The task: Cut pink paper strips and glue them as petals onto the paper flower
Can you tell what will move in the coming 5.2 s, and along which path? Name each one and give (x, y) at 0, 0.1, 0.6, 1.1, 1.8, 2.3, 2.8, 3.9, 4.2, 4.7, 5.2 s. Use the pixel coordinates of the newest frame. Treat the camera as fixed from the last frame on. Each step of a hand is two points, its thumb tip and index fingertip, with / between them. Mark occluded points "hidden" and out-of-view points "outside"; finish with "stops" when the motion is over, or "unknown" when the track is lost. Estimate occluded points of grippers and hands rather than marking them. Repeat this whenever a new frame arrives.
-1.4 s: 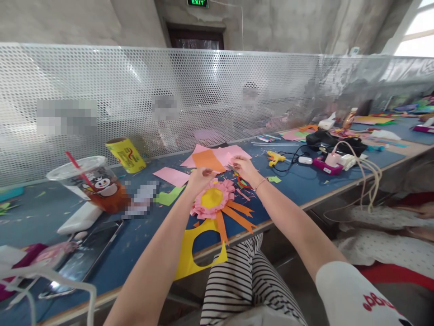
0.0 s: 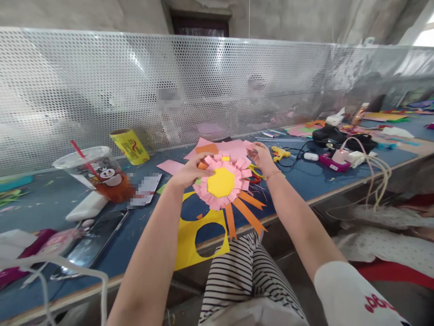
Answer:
pink and yellow paper flower with orange ribbons: (221, 182) (223, 183) (223, 179) (223, 173) (222, 165) (226, 165) (226, 167) (226, 163) (229, 164) (227, 167) (228, 168)
small pink paper petal: (249, 146) (248, 150) (243, 151) (244, 146) (247, 138) (240, 143) (239, 144) (229, 154) (231, 157) hidden hidden
left hand: (214, 175)/(214, 157) (216, 175)/(217, 160) (216, 172)/(216, 159) (216, 168)/(213, 159) (213, 163)/(211, 154) (215, 164)/(217, 157) (216, 165)/(218, 157) (220, 167)/(223, 171) (223, 168)/(226, 171) (222, 167)/(225, 168) (224, 167)/(224, 163)
right hand: (250, 147)/(254, 146) (246, 150)/(250, 148) (240, 152)/(243, 150) (240, 153)/(243, 151) (251, 139)/(252, 135) (245, 143)/(247, 138) (244, 144)/(245, 141) (237, 153)/(233, 153) (235, 155)/(231, 153) (231, 162)/(225, 161) (230, 160)/(227, 159)

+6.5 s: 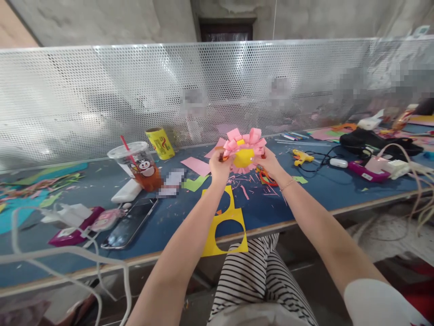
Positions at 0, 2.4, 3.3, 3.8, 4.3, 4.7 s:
pink and yellow paper flower with orange ribbons: (243, 157) (254, 171) (260, 169) (266, 172) stops
yellow hot glue gun: (302, 158) (294, 157) (287, 134) (277, 145) (268, 146) (263, 149)
left hand: (234, 156)/(230, 154) (239, 167)/(237, 163) (251, 167)/(249, 158) (258, 169)/(254, 161) stops
right hand: (251, 159)/(253, 149) (292, 162)/(297, 162) (281, 148)/(292, 136) (290, 153)/(288, 143) (286, 149)/(283, 145) (284, 146)/(276, 145)

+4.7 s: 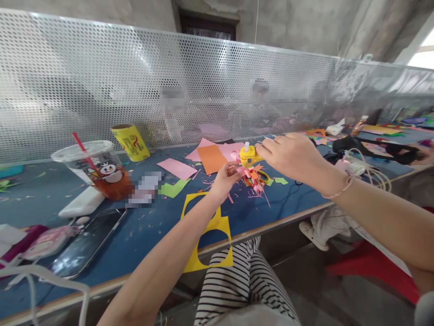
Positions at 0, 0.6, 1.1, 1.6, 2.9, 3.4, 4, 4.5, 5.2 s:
pink and yellow paper flower with orange ribbons: (251, 177) (250, 177) (245, 174) (236, 177) (231, 177) (231, 177) (232, 177) (231, 177) (233, 173)
yellow hot glue gun: (250, 155) (244, 158) (258, 136) hidden (284, 162) stops
left hand: (245, 173)/(239, 165) (242, 171)/(234, 165) (235, 170)/(228, 166) (219, 178)/(219, 173) (219, 177)/(215, 174) stops
right hand: (268, 152)/(260, 150) (265, 154)/(254, 151) (269, 143)/(269, 131) unknown

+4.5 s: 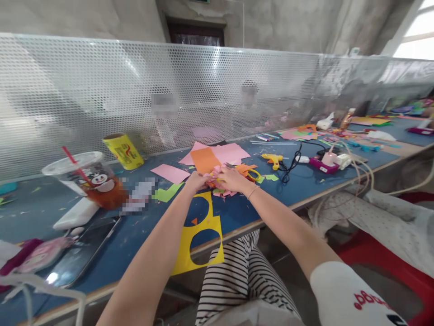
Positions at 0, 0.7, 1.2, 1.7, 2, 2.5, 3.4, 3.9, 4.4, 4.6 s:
pink and yellow paper flower with orange ribbons: (222, 177) (225, 174) (217, 159) (223, 163) (207, 168) (224, 181) (228, 175) stops
right hand: (220, 181)/(215, 178) (233, 168)/(239, 162) (234, 157)/(233, 150) (239, 154)/(232, 157) (241, 160)/(239, 162) (240, 167)/(239, 170) (266, 173)/(264, 175) unknown

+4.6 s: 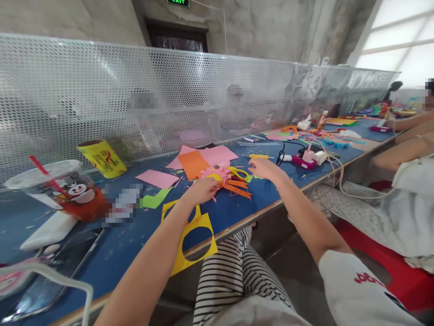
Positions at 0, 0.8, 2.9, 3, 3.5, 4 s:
pink and yellow paper flower with orange ribbons: (216, 177) (214, 191) stops
red and yellow handled scissors: (237, 173) (234, 173) (237, 154) (237, 155) (236, 159) hidden
long pink paper sheet: (157, 178) (153, 179) (206, 164) (205, 165) (207, 148) (185, 158)
left hand: (218, 189)/(221, 187) (182, 179)/(173, 174) (186, 168)/(186, 169) (185, 166)/(185, 167) (188, 162)/(193, 159) (207, 168)/(208, 172)
right hand: (249, 170)/(249, 168) (232, 169)/(237, 166) (228, 162)/(236, 159) (228, 162)/(236, 160) (226, 159)/(234, 161) unknown

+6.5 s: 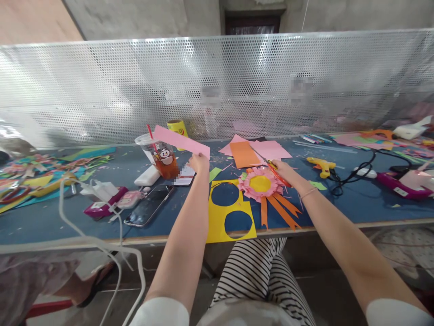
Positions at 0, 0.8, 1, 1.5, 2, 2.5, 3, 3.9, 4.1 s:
long pink paper sheet: hidden (213, 130) (218, 131) (225, 129) (225, 130) (225, 127) (224, 125) (232, 124) (232, 128)

